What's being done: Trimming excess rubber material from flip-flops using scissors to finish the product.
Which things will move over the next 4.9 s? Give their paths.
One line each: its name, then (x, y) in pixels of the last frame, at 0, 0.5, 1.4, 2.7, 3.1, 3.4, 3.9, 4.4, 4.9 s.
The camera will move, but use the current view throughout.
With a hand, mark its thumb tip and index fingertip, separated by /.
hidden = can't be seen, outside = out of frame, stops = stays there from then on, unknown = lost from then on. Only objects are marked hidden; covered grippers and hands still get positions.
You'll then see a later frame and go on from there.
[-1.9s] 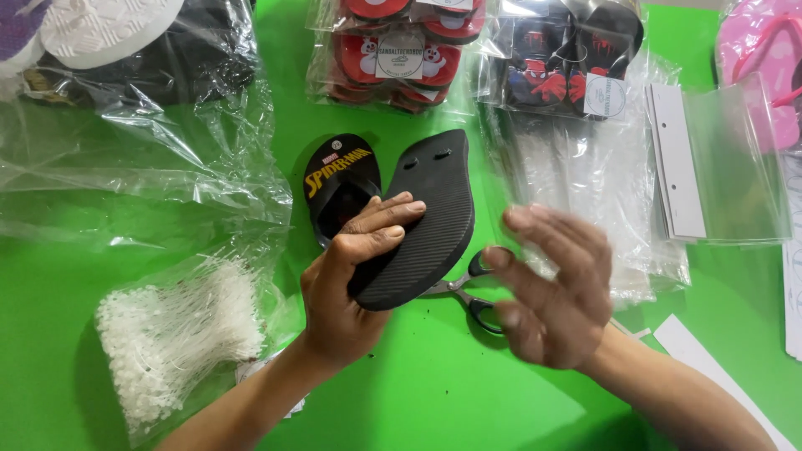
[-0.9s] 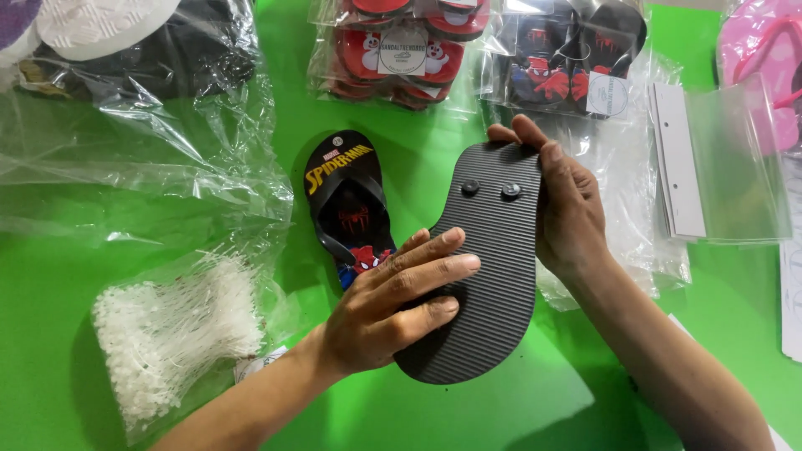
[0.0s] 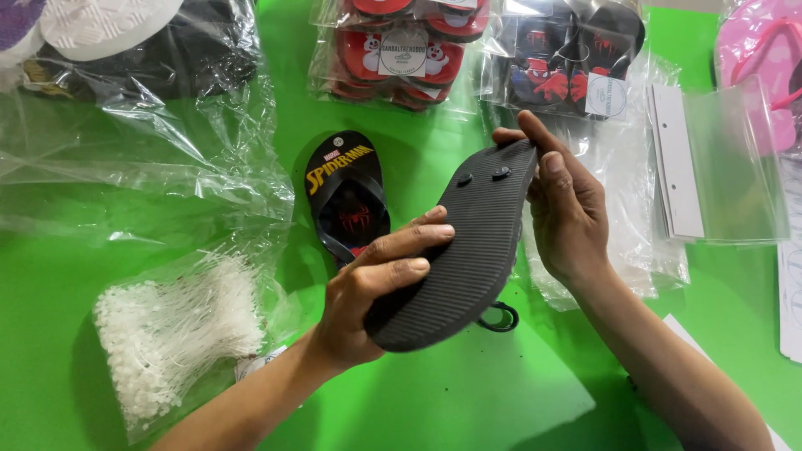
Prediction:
black Spider-Man flip-flop: (461, 248) (383, 187) (379, 188) (398, 223) (398, 222) (398, 223) (397, 224) (398, 222) (392, 216)
small black-handled scissors: (494, 313) (494, 313) (480, 285) (474, 261) (475, 263) (476, 263) (474, 266) stops
left hand: (424, 299)/(418, 271) (402, 248)/(379, 186) (369, 203)/(346, 159) (368, 199)/(351, 147) (369, 200)/(354, 149) (368, 200)/(355, 148) (369, 199)/(354, 146) (368, 196)/(352, 143) (365, 198)/(335, 137)
right hand: (552, 160)/(525, 119) (502, 191)/(497, 171) (486, 328)/(477, 279) (486, 300)/(500, 251) (483, 298)/(499, 255) (485, 293)/(497, 252) (481, 304)/(498, 256) (486, 306)/(503, 258) (489, 301)/(497, 263)

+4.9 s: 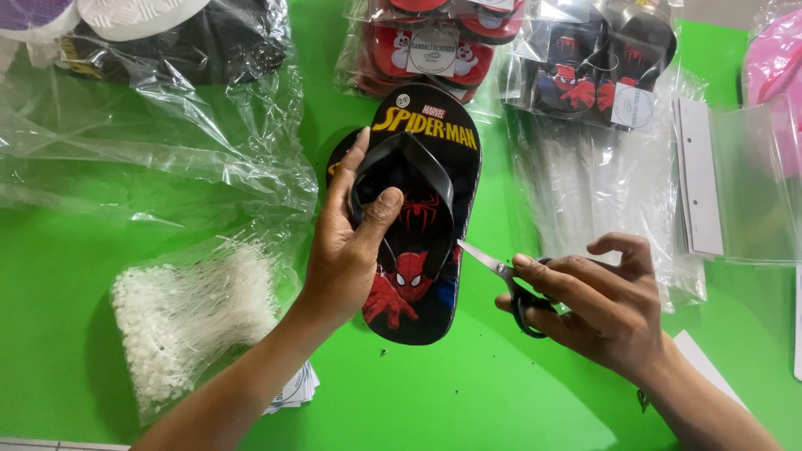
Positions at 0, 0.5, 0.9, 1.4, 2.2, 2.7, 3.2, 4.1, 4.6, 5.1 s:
black Spider-Man flip-flop: (419, 214) (419, 216) (427, 224) (431, 231) (430, 226) (430, 218) (431, 219) (421, 208) (419, 206) (413, 204)
small black-handled scissors: (509, 274) (516, 264) (524, 233) (529, 221) (526, 215) (517, 223) (508, 233) (513, 225) (498, 234) (499, 228)
left hand: (394, 195)/(365, 132) (397, 193)/(370, 132) (403, 197)/(385, 137) (410, 204)/(394, 141) (405, 200)/(386, 141) (405, 209)/(367, 138) (411, 233)/(348, 162) (399, 217)/(340, 148) (398, 219)/(334, 150) (391, 212)/(330, 147)
right hand: (508, 305)/(519, 268) (505, 305)/(529, 256) (506, 275)/(537, 223) (511, 258)/(541, 212) (512, 254)/(537, 215) (490, 269)/(524, 220) (500, 258)/(519, 227) (484, 260)/(519, 213) (495, 263)/(510, 223) (484, 261)/(510, 218)

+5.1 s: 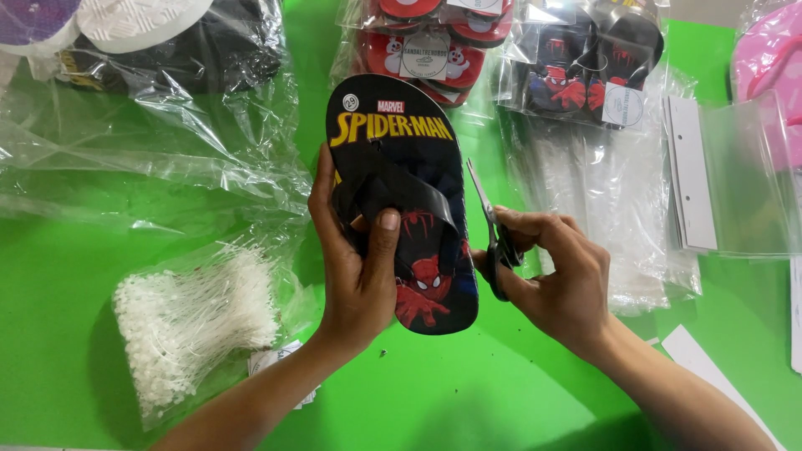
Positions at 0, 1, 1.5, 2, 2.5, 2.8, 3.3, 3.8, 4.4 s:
black Spider-Man flip-flop: (406, 204) (391, 194) (407, 198) (409, 199) (435, 213) (451, 230) (460, 241) (453, 243) (446, 210)
black Spider-Man flip-flop: (336, 179) (336, 179) (336, 179) (336, 179) (336, 179) (336, 179) (375, 218) (376, 216) (376, 206)
small black-handled scissors: (493, 227) (487, 252) (521, 241) (552, 230) (580, 220) (537, 226) (520, 247) (543, 270) (543, 270)
left hand: (385, 213)/(324, 151) (367, 201)/(310, 142) (385, 202)/(334, 148) (392, 204)/(339, 147) (424, 223)/(375, 155) (458, 254)/(406, 173) (458, 250)/(439, 197) (402, 229)/(392, 213) (416, 231)/(401, 207)
right hand: (479, 260)/(504, 217) (475, 291)/(497, 240) unknown

